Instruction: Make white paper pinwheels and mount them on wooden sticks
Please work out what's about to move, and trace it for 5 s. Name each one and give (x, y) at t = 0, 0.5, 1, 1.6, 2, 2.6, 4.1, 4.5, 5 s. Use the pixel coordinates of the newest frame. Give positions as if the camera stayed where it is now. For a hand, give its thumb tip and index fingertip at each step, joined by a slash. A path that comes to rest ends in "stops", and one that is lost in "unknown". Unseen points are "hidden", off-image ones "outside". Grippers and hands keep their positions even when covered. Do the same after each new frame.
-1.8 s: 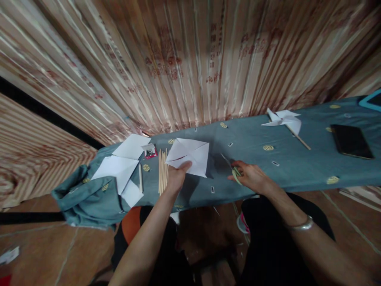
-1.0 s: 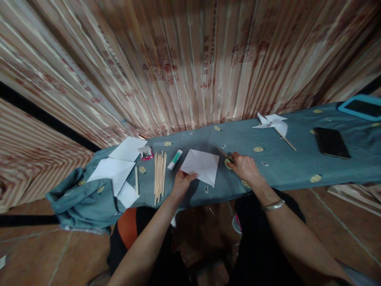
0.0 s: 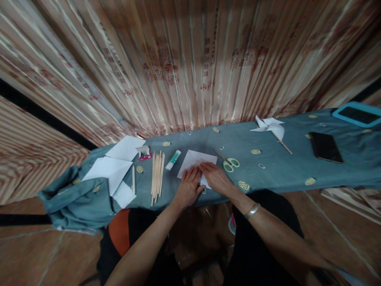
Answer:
left hand: (204, 186)/(202, 171) (203, 185)/(201, 172) (201, 189)/(197, 174) (199, 200)/(191, 179) (196, 206)/(192, 181) (194, 209)/(190, 185) (203, 194)/(202, 178) (203, 193)/(201, 180) (202, 190)/(201, 178)
right hand: (205, 174)/(199, 167) (210, 168)/(206, 164) (207, 168)/(206, 164) (207, 169)/(206, 165) (207, 170)/(206, 164) (206, 170)/(205, 164) (185, 156)/(181, 153) (146, 158)/(143, 159) (179, 162)/(171, 162)

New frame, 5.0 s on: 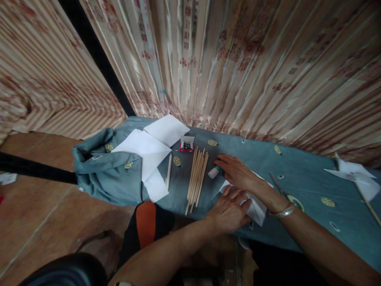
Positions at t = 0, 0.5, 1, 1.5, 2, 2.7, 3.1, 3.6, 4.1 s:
green and white glue stick: (217, 168) (243, 179) (249, 179) (256, 178) (272, 182) (270, 183) (267, 183) (265, 183) (263, 182)
white glue stick cap: (213, 173) (232, 178) (237, 182) (238, 180) (224, 173) (216, 168) stops
left hand: (252, 220)/(251, 202) (239, 186)/(239, 173) (244, 189)/(242, 180) (242, 185)/(238, 179) (223, 176)/(228, 165) (249, 216)/(252, 196) stops
right hand: (226, 169)/(214, 164) (244, 184)/(239, 177) (254, 181)/(247, 180) (264, 175)/(256, 178) (266, 181)/(266, 183) (272, 178)/(267, 183) (260, 184)/(262, 184) (258, 185)/(260, 183) (256, 184)/(258, 183)

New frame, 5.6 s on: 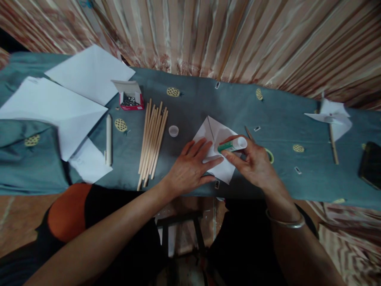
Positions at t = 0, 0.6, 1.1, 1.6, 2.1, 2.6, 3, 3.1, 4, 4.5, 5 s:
green and white glue stick: (230, 145) (234, 147) (232, 143) (227, 143) (252, 131) (231, 139) (218, 140) (217, 141) (212, 141) (208, 145) (151, 126)
white glue stick cap: (173, 131) (173, 131) (173, 131) (173, 131) (173, 131) (181, 134) (186, 140) (187, 141) (190, 144) (190, 147) (132, 134)
left hand: (217, 181)/(222, 159) (218, 181)/(221, 159) (217, 181)/(220, 160) (218, 181)/(221, 159) (208, 166)/(213, 147) (181, 138)/(182, 127) (189, 146)/(193, 137) (189, 148)/(194, 135) (192, 151)/(193, 138) (193, 152)/(195, 141) (148, 134)/(145, 125)
right hand: (224, 153)/(224, 146) (226, 154)/(227, 146) (224, 149)/(225, 144) (218, 150)/(220, 145) (266, 121)/(240, 132) (236, 132)/(227, 134) (227, 138)/(223, 135) (225, 138)/(221, 135) (221, 139)/(218, 135) (216, 144)/(213, 140) (213, 144)/(207, 138)

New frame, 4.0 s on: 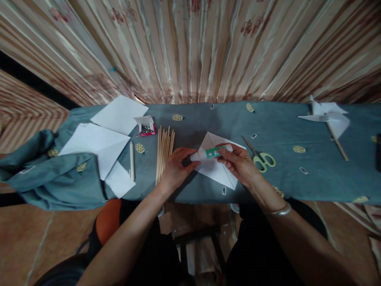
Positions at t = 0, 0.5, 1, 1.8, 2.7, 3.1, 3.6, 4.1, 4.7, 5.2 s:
green and white glue stick: (213, 153) (210, 156) (164, 146) (148, 147) (147, 152) stops
white glue stick cap: (195, 157) (196, 159) (151, 154) hidden (140, 162) stops
left hand: (198, 162)/(198, 152) (199, 163)/(199, 154) (162, 153)/(159, 146) (167, 161)/(166, 154) (218, 182)/(220, 178) (218, 179)/(220, 178) (219, 179)/(220, 176) (218, 179)/(222, 173) stops
right hand: (219, 150)/(217, 147) (215, 155)/(213, 152) (213, 155)/(209, 151) (215, 154)/(211, 152) (235, 163)/(226, 163) (235, 170)/(226, 166) (227, 171)/(227, 171) (224, 166)/(225, 169) stops

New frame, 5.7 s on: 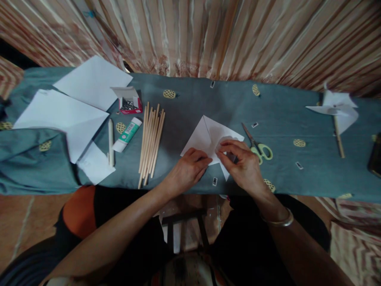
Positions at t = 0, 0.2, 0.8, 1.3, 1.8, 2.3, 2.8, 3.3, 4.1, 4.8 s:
left hand: (209, 167)/(213, 162) (209, 167)/(212, 162) (208, 167)/(213, 163) (209, 168)/(212, 163) (203, 164)/(207, 159) (197, 160)/(202, 154) (206, 169)/(204, 169) (206, 174)/(205, 173) (207, 176)/(209, 170) (207, 173)/(209, 169)
right hand: (220, 153)/(216, 153) (221, 154)/(213, 150) (219, 157)/(207, 149) (217, 158)/(206, 150) (230, 138)/(230, 126) (229, 148)/(225, 141) (228, 154)/(216, 148) (219, 163)/(216, 162) (214, 158)/(211, 158) (213, 158)/(209, 161)

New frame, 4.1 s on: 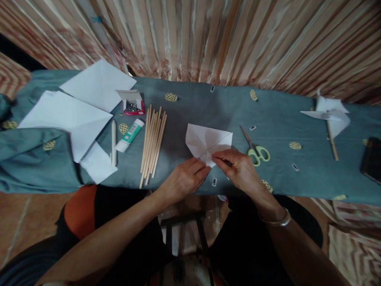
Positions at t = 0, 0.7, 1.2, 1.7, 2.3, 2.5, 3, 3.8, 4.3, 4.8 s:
left hand: (207, 176)/(209, 171) (207, 174)/(209, 169) (207, 173)/(210, 169) (207, 173)/(210, 169) (207, 174)/(210, 169) (207, 174)/(210, 168) (202, 170)/(207, 164) (208, 176)/(208, 165) (205, 169)/(207, 166) (207, 176)/(209, 171)
right hand: (214, 159)/(211, 159) (213, 159)/(209, 162) (213, 160)/(209, 162) (213, 162)/(201, 154) (212, 160)/(200, 153) (220, 154)/(207, 147) (229, 137)/(224, 127) (225, 152)/(227, 141) (230, 156)/(222, 151) (219, 160)/(218, 160)

